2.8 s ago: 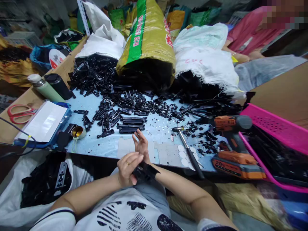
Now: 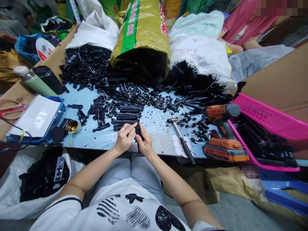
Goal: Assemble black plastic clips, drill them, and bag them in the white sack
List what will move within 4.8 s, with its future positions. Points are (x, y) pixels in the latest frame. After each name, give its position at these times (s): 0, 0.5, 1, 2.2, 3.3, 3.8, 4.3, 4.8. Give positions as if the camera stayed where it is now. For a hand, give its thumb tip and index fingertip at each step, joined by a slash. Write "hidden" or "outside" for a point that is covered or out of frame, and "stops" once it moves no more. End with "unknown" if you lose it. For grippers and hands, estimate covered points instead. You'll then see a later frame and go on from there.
long black plastic clip body: (139, 136) (133, 141) (128, 138) (138, 141) (134, 139) (135, 140) (137, 141) (135, 140)
black plastic lever arm: hidden hidden (146, 143) (160, 152) stops
left hand: (133, 129)/(137, 123) (129, 142)/(132, 131) (134, 139)/(137, 134) (159, 106)/(160, 106) (126, 134)/(124, 136) (125, 138)/(124, 131) (128, 146)/(126, 148) (128, 143)/(126, 146)
right hand: (136, 135)/(139, 122) (170, 106)/(166, 100) (151, 143)/(152, 139) (164, 133)/(162, 130) (146, 141)/(145, 142) (149, 149)/(146, 140) (124, 144)/(120, 135) (125, 141)/(121, 134)

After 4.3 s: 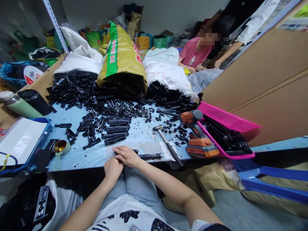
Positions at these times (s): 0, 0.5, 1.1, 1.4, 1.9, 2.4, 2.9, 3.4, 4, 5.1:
long black plastic clip body: (129, 152) (126, 152) (126, 152) (124, 153) (126, 153) (132, 154) (129, 159) (143, 195) (118, 142) (113, 144)
black plastic lever arm: (150, 157) (150, 157) (150, 157) (150, 157) (150, 157) (142, 155) (140, 159) hidden hidden hidden
left hand: (120, 159)/(119, 161) (121, 156)/(118, 160) (122, 160)/(119, 164) (119, 160)/(117, 164) (127, 160)/(123, 155) (136, 159)/(133, 151) (128, 155)/(123, 156) (124, 202)/(137, 177) (121, 147)/(121, 138) (122, 150)/(121, 149)
right hand: (116, 157)/(111, 149) (117, 154)/(112, 148) (118, 155)/(113, 148) (117, 155)/(113, 149) (129, 155)/(125, 146) (139, 159)/(134, 150) (139, 163)/(146, 158) (124, 169)/(117, 161) (130, 105)/(131, 103) (142, 147)/(138, 139)

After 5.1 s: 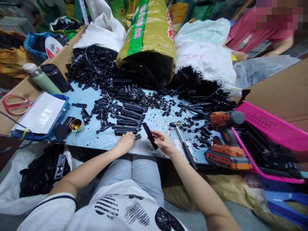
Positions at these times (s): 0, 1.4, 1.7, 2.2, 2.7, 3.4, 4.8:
long black plastic clip body: (150, 135) (141, 145) (144, 138) (143, 138) (135, 146) (131, 140) (127, 142)
short black plastic bracket: (137, 137) (131, 132) (136, 137) (135, 136) hidden hidden hidden
black plastic lever arm: hidden hidden hidden hidden hidden (159, 138) (141, 149)
left hand: (133, 140)/(132, 139) (131, 134)/(134, 126) (135, 140)/(137, 133) (136, 138)/(138, 130) (130, 146)/(133, 136) (131, 139)/(135, 135) (141, 155)/(138, 140)
right hand: (156, 142)/(152, 131) (141, 145)/(136, 135) (141, 141)/(139, 129) (140, 142)/(139, 129) (163, 114)/(162, 111) (164, 140)/(157, 137) (143, 152)/(147, 149)

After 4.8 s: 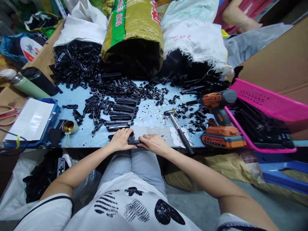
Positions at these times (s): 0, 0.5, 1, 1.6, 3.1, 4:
long black plastic clip body: (123, 137) (122, 137) (122, 138) (123, 138) (130, 138) (127, 137)
black plastic lever arm: (137, 142) (136, 141) (136, 139) (137, 139) (145, 139) (145, 139)
left hand: (137, 148)/(133, 134) (136, 146)/(133, 132) (136, 143)/(133, 135) (138, 144)/(135, 135) (153, 108)/(152, 107) (116, 136)/(114, 136)
right hand: (139, 145)/(142, 141) (139, 144)/(142, 141) (139, 141)/(141, 138) (141, 140)/(144, 137) (163, 103)/(162, 101) (138, 135)/(136, 134)

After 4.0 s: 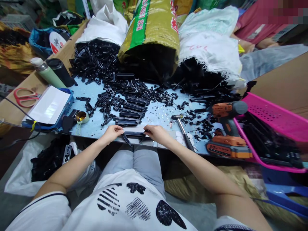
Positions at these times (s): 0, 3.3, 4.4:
orange cordless drill: (229, 126) (148, 83) (133, 93)
left hand: (125, 131)/(122, 130) (148, 114)/(141, 105) (142, 129)/(135, 117)
right hand: (146, 133)/(144, 132) (138, 90)/(142, 89) (129, 103)/(129, 101)

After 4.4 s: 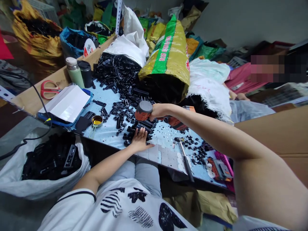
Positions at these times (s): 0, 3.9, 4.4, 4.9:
orange cordless drill: (159, 114) (177, 145) (202, 152) (222, 158)
left hand: (154, 145)/(147, 132) (145, 149)/(145, 135) (147, 149)/(148, 143) (131, 142)/(130, 141)
right hand: (152, 121)/(151, 119) (168, 153)/(168, 150) unknown

